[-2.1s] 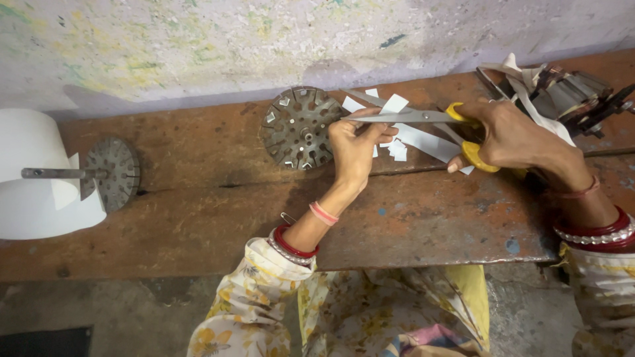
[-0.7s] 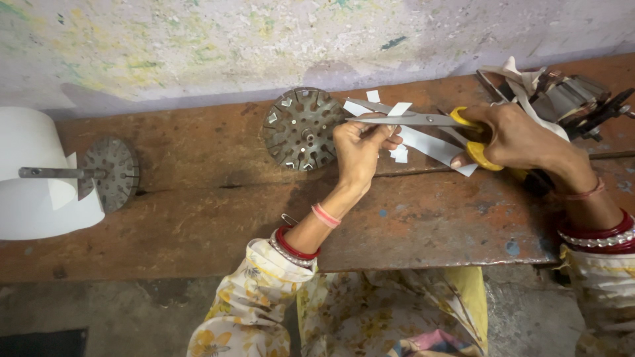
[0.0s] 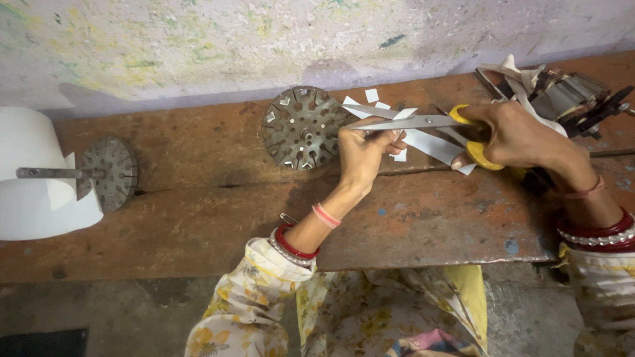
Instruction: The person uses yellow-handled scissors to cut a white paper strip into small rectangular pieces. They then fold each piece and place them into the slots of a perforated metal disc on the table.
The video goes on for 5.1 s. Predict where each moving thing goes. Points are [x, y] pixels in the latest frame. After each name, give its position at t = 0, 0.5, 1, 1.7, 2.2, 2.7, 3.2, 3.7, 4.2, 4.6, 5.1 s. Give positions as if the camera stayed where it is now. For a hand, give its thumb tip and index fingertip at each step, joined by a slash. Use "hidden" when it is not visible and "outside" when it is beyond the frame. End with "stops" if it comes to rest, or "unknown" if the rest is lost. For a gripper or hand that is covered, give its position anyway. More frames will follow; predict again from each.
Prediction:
yellow-handled scissors: [439, 123] [438, 126] [438, 129] [437, 131] [436, 133] [447, 107] [479, 85] [489, 109] [491, 118] stops
small white paper piece: [404, 115] [401, 119] [402, 120] [397, 118] [394, 122] [394, 119] [397, 114] [402, 119] [395, 123] [396, 133] [404, 141]
left hand: [395, 130]/[398, 122] [405, 139]/[403, 107] [404, 138]/[404, 116] [403, 138]/[403, 118] [407, 144]/[409, 123] [402, 135]/[388, 98] [388, 123]/[396, 126] [394, 126]/[400, 127] [393, 131]/[394, 114] [391, 127]/[389, 122] [396, 135]/[386, 132]
right hand: [470, 150]/[457, 114] [479, 148]/[454, 111] [485, 151]/[459, 118] [469, 162]/[451, 116] [471, 161]/[452, 125] [468, 149]/[471, 115] [514, 119]/[512, 80] [519, 151]/[531, 130] [403, 125]/[399, 102] [402, 134]/[397, 130] [406, 141]/[405, 144]

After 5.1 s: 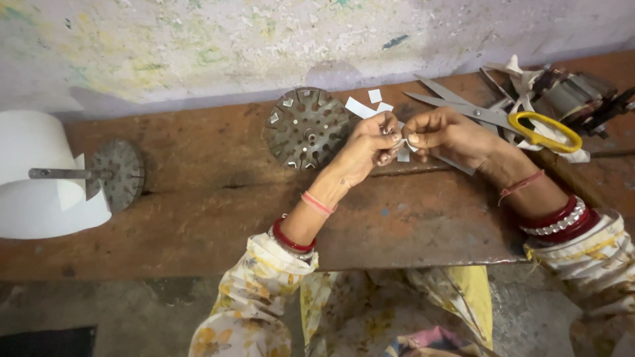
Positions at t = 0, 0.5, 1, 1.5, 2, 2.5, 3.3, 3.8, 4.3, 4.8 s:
small white paper piece: [408, 142] [422, 113] [420, 116] [412, 116] [405, 125] [403, 126] [404, 129] [404, 127] [404, 127] [405, 119]
small white paper rectangle: [399, 143] [383, 169] [386, 181] stops
left hand: [400, 135]/[390, 133] [391, 156]/[391, 152] [401, 174]/[398, 166] [409, 122]/[405, 113] [401, 121]/[404, 120] [398, 115]/[404, 122] [401, 123]/[404, 121] [399, 123]/[402, 116] stops
right hand: [410, 141]/[409, 144] [424, 105]/[419, 106] [420, 119]/[420, 105] [412, 120]/[412, 101] [413, 121]/[412, 114] [414, 121]/[413, 113] [415, 123]/[412, 116] [413, 123]/[409, 117] [415, 121]/[411, 117] [415, 114]/[414, 110]

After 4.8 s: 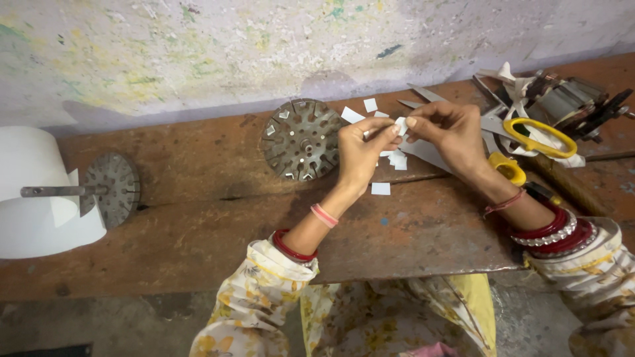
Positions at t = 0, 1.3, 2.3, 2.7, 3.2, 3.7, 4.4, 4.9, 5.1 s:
right hand: [410, 121]/[409, 117] [415, 128]/[407, 128] [408, 132]/[403, 127] [408, 132]/[403, 128] [409, 129]/[405, 129] [411, 127]/[414, 123] [407, 124]/[402, 127] [409, 125]/[401, 133] [407, 131]/[399, 136]

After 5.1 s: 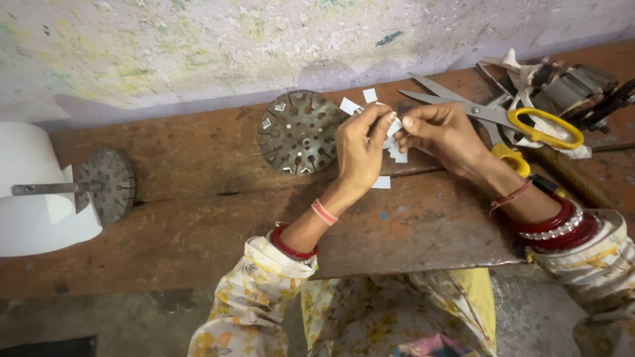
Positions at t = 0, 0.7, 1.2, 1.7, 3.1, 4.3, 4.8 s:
right hand: [408, 122]/[400, 127] [404, 122]/[408, 122] [407, 122]/[407, 119] [410, 118]/[403, 124] [402, 119]/[403, 127] [393, 134]/[395, 125] [406, 117]/[405, 113]

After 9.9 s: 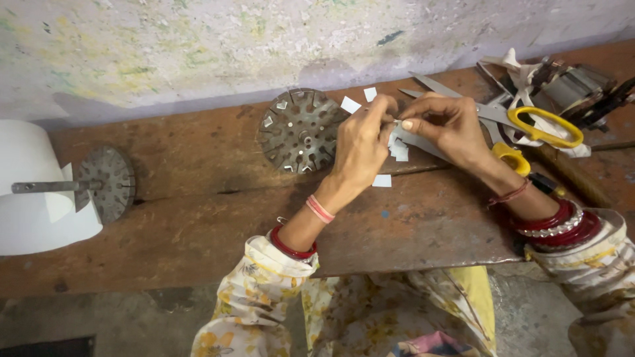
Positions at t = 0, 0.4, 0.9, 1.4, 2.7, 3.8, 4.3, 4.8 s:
left hand: [392, 124]/[392, 106] [392, 127]/[394, 116] [407, 129]/[402, 103] [395, 120]/[396, 113] [394, 128]/[394, 123] [395, 130]/[390, 122] [392, 127]/[393, 115] [392, 126]/[392, 115]
right hand: [406, 125]/[403, 117] [403, 128]/[402, 119] [413, 112]/[413, 111] [410, 113]/[408, 110] [403, 127]/[403, 123] stops

